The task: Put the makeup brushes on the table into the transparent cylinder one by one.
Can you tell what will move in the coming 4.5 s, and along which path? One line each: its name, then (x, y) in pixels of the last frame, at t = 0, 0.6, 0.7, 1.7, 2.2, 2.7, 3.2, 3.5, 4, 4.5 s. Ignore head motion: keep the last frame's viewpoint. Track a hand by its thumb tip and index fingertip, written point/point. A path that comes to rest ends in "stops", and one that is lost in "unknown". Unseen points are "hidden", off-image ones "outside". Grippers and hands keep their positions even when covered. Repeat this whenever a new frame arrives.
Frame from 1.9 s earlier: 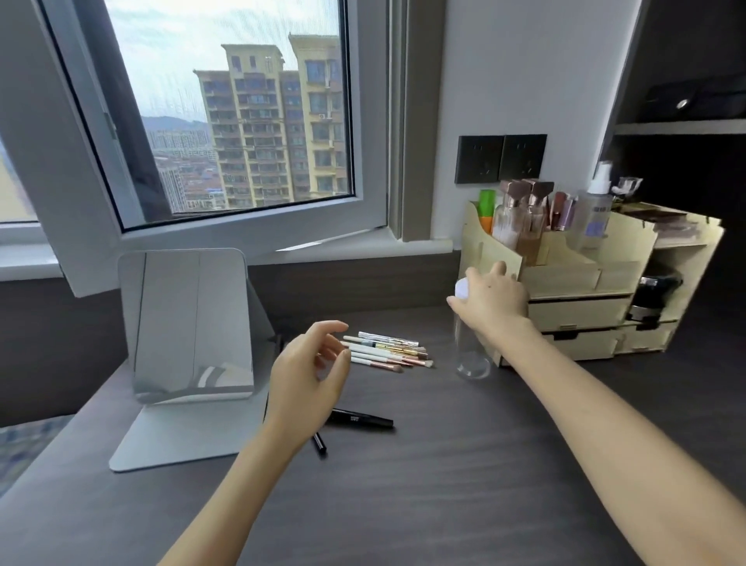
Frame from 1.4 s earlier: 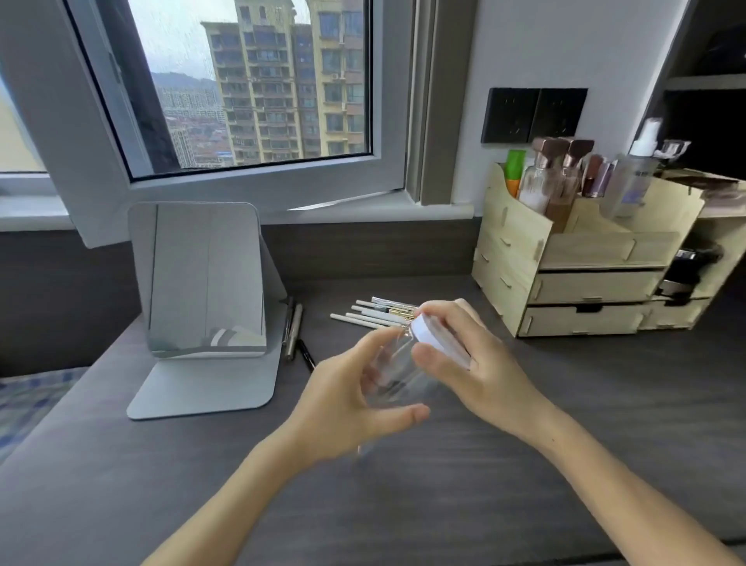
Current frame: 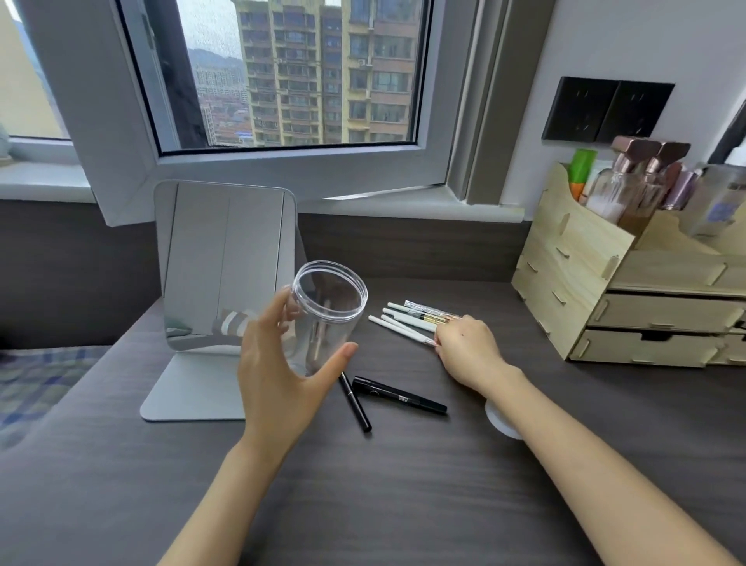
transparent cylinder: (321, 329) (341, 337) (346, 340) (342, 344) (336, 346) (344, 358) (354, 357) (357, 355) (340, 346) (344, 354)
white makeup brush with rose-gold ferrule: (408, 333) (438, 298) (398, 331) (340, 367) (336, 370) (344, 377) (349, 378) (349, 376) (333, 367) hidden
white makeup brush with rose-gold ferrule: (413, 333) (413, 333) (413, 333) (413, 358) (422, 345) (349, 372) (347, 374) (347, 372) (332, 364) hidden
white makeup brush with rose-gold ferrule: (420, 323) (420, 323) (420, 323) (420, 323) (420, 323) (420, 323) (420, 323) (441, 337) (432, 343) (360, 373)
left hand: (351, 345)/(293, 287) (363, 357)/(320, 294) (365, 362)/(328, 299) (358, 369)/(331, 307) (364, 368)/(338, 306) (364, 379)/(356, 318) (364, 382)/(352, 317) (366, 379)/(350, 314) (358, 365)/(333, 308) (375, 366)/(344, 316)
right hand: (445, 339)/(445, 339) (495, 286)/(480, 286) (453, 311)/(436, 309) (441, 352)/(443, 352) (464, 341)/(463, 354) (392, 376)/(404, 397) (474, 341)/(483, 333) (482, 341)/(484, 346) (488, 322)/(487, 330) (391, 367)/(365, 354)

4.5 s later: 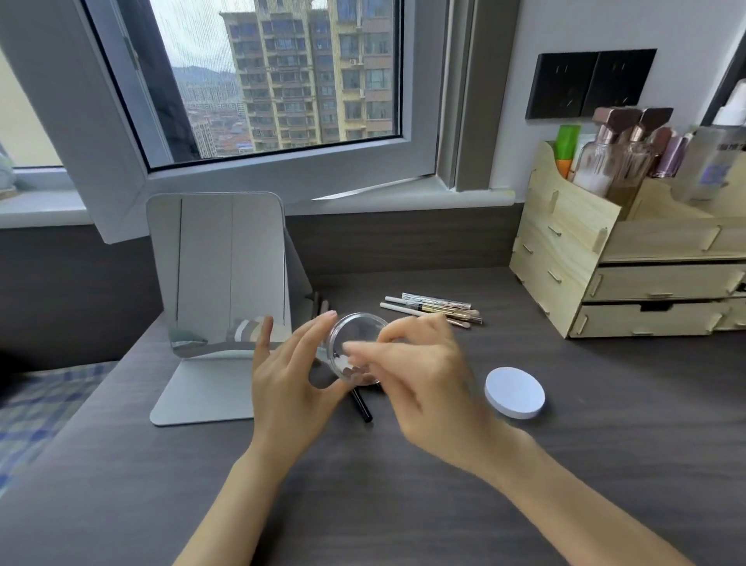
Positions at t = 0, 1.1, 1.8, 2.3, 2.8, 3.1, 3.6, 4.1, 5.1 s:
transparent cylinder: (338, 348) (328, 336) (332, 342) (329, 340) (331, 338) (331, 340) (336, 344) (335, 343) (322, 338)
white makeup brush with rose-gold ferrule: (422, 314) (460, 289) (328, 354) hidden hidden hidden hidden hidden hidden
gold makeup brush with clear caps: (443, 312) (443, 312) (443, 312) (443, 312) (430, 312) (390, 344) (341, 348) (332, 349) (318, 348)
white makeup brush with pink tip: (429, 306) (429, 306) (429, 306) (429, 306) (429, 306) (429, 306) (429, 306) (429, 306) (354, 318)
left hand: (367, 356)/(334, 310) (354, 346)/(318, 302) (344, 350)/(321, 307) (340, 350)/(314, 307) (343, 349)/(318, 306) (343, 350)/(320, 306) (346, 359)/(328, 310) (344, 360)/(327, 310) (340, 346)/(301, 303)
right hand: (379, 355)/(354, 344) (528, 270)/(525, 284) (397, 332)/(388, 335) (462, 312)/(469, 309) (458, 331)/(456, 336) (432, 351)/(437, 357) (371, 344)/(390, 356) (471, 305)/(478, 298) (435, 292)/(437, 301)

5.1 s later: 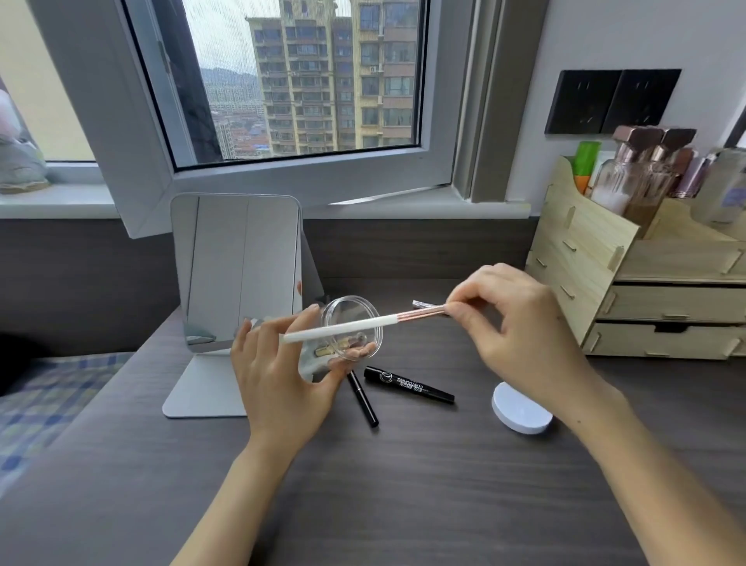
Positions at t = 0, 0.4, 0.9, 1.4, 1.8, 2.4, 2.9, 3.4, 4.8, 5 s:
transparent cylinder: (333, 341) (329, 337) (337, 345) (335, 346) (336, 345) (338, 354) (317, 333) (342, 346) (305, 329) (312, 330)
white makeup brush with pink tip: (368, 323) (409, 298) (347, 345) (341, 344) (342, 344) (344, 332) (346, 321) (363, 342) (332, 315) (340, 316)
makeup brush in clear sleeve: (429, 306) (429, 306) (440, 309) (444, 311) (456, 294) (343, 354) hidden hidden hidden hidden
thick black makeup pen: (409, 385) (409, 385) (409, 385) (409, 385) (409, 385) (409, 385) (409, 385) (432, 318) hidden hidden
thin black makeup pencil: (362, 398) (362, 398) (362, 398) (362, 398) (362, 398) (362, 398) (362, 398) (362, 398) (377, 369) (426, 303)
left hand: (351, 350)/(314, 305) (351, 347)/(312, 304) (359, 358)/(328, 312) (357, 358)/(328, 311) (359, 358)/(328, 311) (363, 363)/(342, 316) (351, 350)/(300, 300) (364, 357)/(325, 310) (343, 347)/(286, 293) (346, 347)/(293, 298)
right hand: (448, 302)/(450, 311) (488, 275)/(491, 283) (416, 305)/(408, 316) (475, 313)/(479, 313) (511, 300)/(502, 300) (370, 353)/(376, 363) (430, 383)/(434, 376) (468, 296)/(454, 302) (411, 372)/(420, 381) (472, 332)/(469, 344)

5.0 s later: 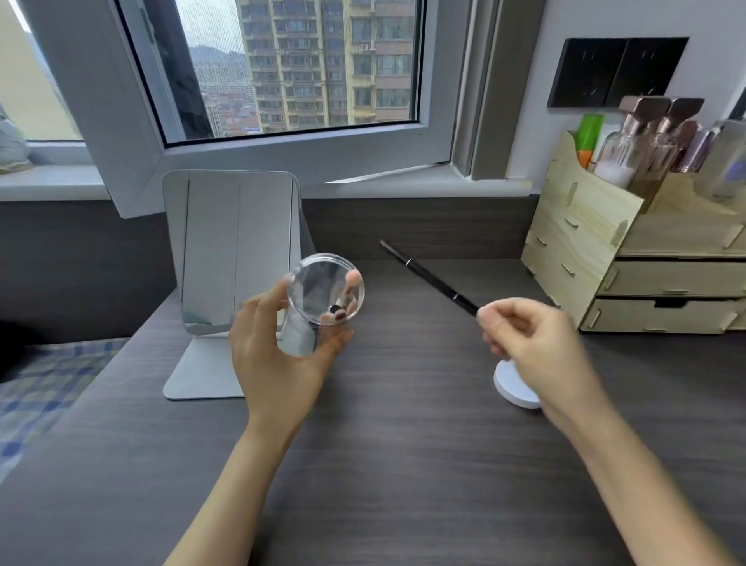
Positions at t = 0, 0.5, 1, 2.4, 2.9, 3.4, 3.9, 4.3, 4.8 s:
transparent cylinder: (315, 308) (344, 331) (305, 322) (339, 332) (347, 336) (344, 333) (346, 332) (353, 335) (349, 337)
thick black makeup pen: hidden hidden (301, 338) (332, 350) (339, 354) (338, 351) (338, 350) (344, 353) (344, 353)
thin black makeup pencil: (431, 279) (389, 327) hidden hidden hidden hidden hidden hidden hidden
beige makeup pencil: hidden hidden hidden (421, 320) (392, 271) (353, 337) hidden hidden hidden
silver makeup pencil: hidden hidden hidden (403, 346) (422, 368) (422, 368) (458, 366) (496, 260) (355, 326)
left hand: (349, 325)/(295, 276) (379, 340)/(340, 291) (340, 328)/(283, 294) (365, 345)/(323, 295) (372, 347)/(333, 299) (368, 346)/(330, 298) (370, 345)/(332, 299) (372, 348)/(336, 301) (375, 346)/(338, 300)
right hand: (477, 308)/(474, 320) (417, 326)/(435, 323) (387, 290)/(370, 277) (434, 317)/(420, 314) (389, 279)/(416, 221) (419, 284)/(409, 282) (466, 382)/(446, 376) (515, 252)/(566, 212) (394, 305)/(397, 303)

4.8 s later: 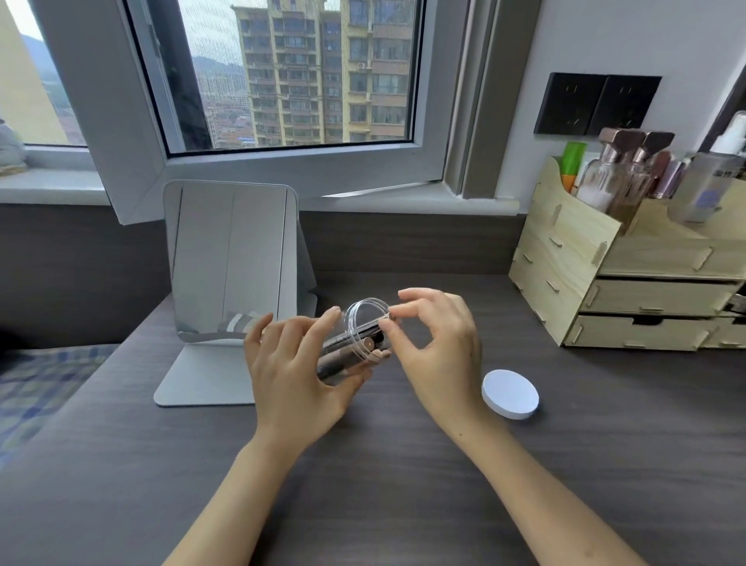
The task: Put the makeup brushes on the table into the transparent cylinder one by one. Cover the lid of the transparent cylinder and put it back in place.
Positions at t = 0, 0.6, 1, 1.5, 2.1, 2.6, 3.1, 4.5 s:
transparent cylinder: (343, 347) (351, 349) (365, 350) (378, 368) (392, 383) (419, 365) (685, 216) (678, 209)
white round lid: (509, 393) (507, 392) (452, 346) (456, 356) (480, 376) (494, 328) outside (703, 146)
thick black makeup pen: (337, 362) (345, 363) (359, 363) hidden hidden hidden hidden hidden
left hand: (368, 356)/(333, 310) (372, 361)/(341, 314) (387, 376)/(368, 317) (411, 407)/(400, 322) (433, 421)/(420, 330) (465, 395)/(438, 314) (561, 266)/(518, 211) (488, 227)/(472, 190)
right hand: (387, 315)/(390, 314) (488, 407)/(488, 361) (430, 364)/(437, 305) (434, 373)/(421, 298) (451, 348)/(419, 285) (454, 318)/(441, 284) outside (675, 162)/(699, 130)

